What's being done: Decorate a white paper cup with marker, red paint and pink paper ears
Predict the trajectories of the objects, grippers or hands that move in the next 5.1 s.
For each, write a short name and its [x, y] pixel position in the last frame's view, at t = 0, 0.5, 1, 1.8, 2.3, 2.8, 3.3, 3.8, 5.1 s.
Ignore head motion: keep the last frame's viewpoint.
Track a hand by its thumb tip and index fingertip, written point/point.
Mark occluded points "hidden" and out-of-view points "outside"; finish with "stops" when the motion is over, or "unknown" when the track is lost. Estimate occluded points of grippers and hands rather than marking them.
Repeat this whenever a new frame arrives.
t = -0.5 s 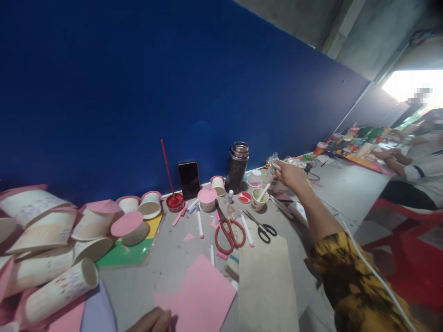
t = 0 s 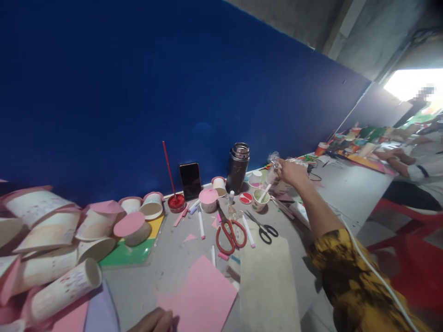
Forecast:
white paper cup: hidden hidden [280, 166] [299, 135] [184, 254] [149, 267] [170, 269] [151, 278] [166, 289]
right hand: [277, 168]/[277, 161] [279, 168]/[279, 169] [282, 168]/[283, 166] [303, 143]/[301, 145] [192, 251]/[196, 257] [209, 228]/[207, 231] [184, 278]/[182, 283] [198, 250]/[196, 257] [249, 240]/[251, 224]

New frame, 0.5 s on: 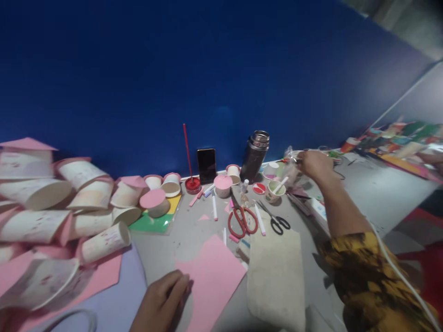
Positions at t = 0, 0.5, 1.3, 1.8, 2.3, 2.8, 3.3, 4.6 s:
white paper cup: hidden [299, 159] [329, 124] [199, 231] [168, 238] [186, 242] [169, 247] [182, 258]
left hand: [190, 273]/[182, 303] [207, 260]/[208, 253] [292, 185]/[294, 175] [208, 255]/[191, 229] [165, 247]/[168, 238] [182, 252]/[171, 237] [159, 244]/[165, 230] [172, 248]/[183, 239]
right hand: [298, 161]/[298, 163] [301, 161]/[303, 160] [333, 134]/[330, 137] [207, 229]/[210, 236] [222, 211]/[220, 214] [198, 252]/[196, 255] [211, 230]/[209, 236] [259, 228]/[262, 214]

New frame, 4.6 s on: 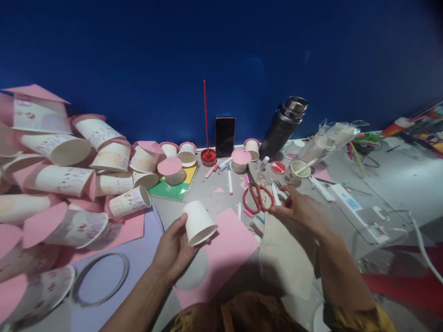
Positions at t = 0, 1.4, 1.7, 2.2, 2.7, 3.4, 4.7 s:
white paper cup: [199, 223] [179, 217] [195, 224] [200, 225] [197, 225] [197, 227] [198, 229]
white marker with pink end: [276, 195] [217, 211] [230, 201] [231, 220] [230, 225] stops
left hand: [191, 214]/[200, 206] [167, 212]/[182, 204] [187, 213]/[203, 208] [193, 216]/[204, 212] [193, 217]/[198, 213] [193, 218]/[199, 211] [193, 217]/[200, 209]
right hand: [275, 205]/[279, 192] [211, 216]/[222, 220] [226, 203]/[227, 201] [219, 226]/[221, 225] [217, 231]/[218, 230] [217, 234]/[219, 233] [218, 230]/[217, 231]

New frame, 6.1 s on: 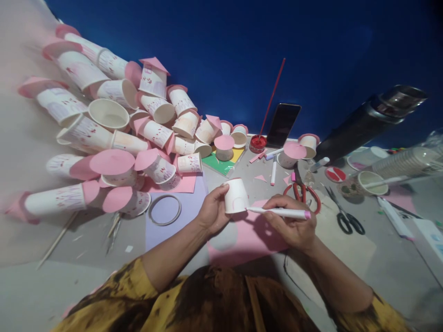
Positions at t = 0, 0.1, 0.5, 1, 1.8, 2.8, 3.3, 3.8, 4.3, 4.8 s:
left hand: [231, 185]/[240, 180] [231, 185]/[239, 180] [234, 188]/[242, 182] [234, 188]/[242, 182] [239, 191]/[242, 184] [241, 192]/[242, 185] [240, 191]/[243, 185] [237, 190]/[243, 185] stops

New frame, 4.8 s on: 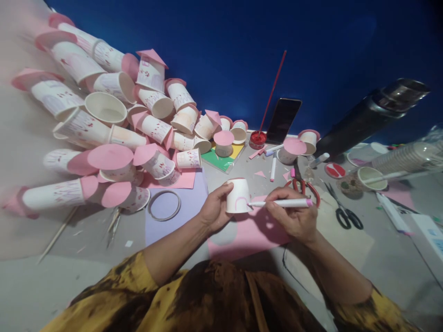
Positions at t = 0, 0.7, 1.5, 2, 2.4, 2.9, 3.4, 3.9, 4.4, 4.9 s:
white marker with pink end: [281, 203] [284, 203] [276, 213] [278, 208] [279, 207] [281, 208] [281, 209] [281, 207] [277, 213] [289, 195]
right hand: [268, 203]/[267, 206] [268, 201]/[268, 203] [261, 210]/[260, 215] [263, 206]/[262, 207] [264, 206]/[263, 209] [266, 205]/[265, 208] [266, 207]/[264, 211] [266, 206]/[265, 208] [263, 210]/[261, 215] [274, 193]/[274, 191]

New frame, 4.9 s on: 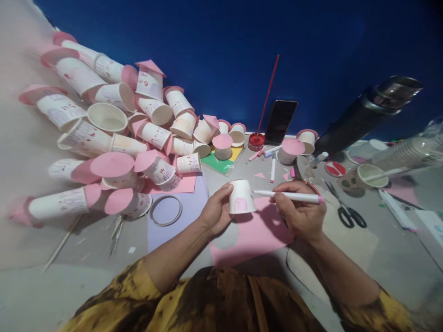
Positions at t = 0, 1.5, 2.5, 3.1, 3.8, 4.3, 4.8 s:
white paper cup: [242, 197] [233, 195] [230, 199] [230, 198] [228, 196] [236, 196] [237, 198]
white marker with pink end: [289, 196] [291, 189] hidden [318, 189] stops
white marker with purple end: hidden [276, 200] [276, 200] [269, 203] [321, 174] [297, 174] [273, 210]
left hand: [236, 184]/[242, 183] [229, 183]/[238, 184] [227, 184]/[237, 184] [228, 186]/[238, 187] [229, 183]/[239, 187] [231, 182]/[243, 182] [235, 184]/[239, 185]
right hand: [274, 194]/[274, 192] [288, 187]/[283, 183] unknown

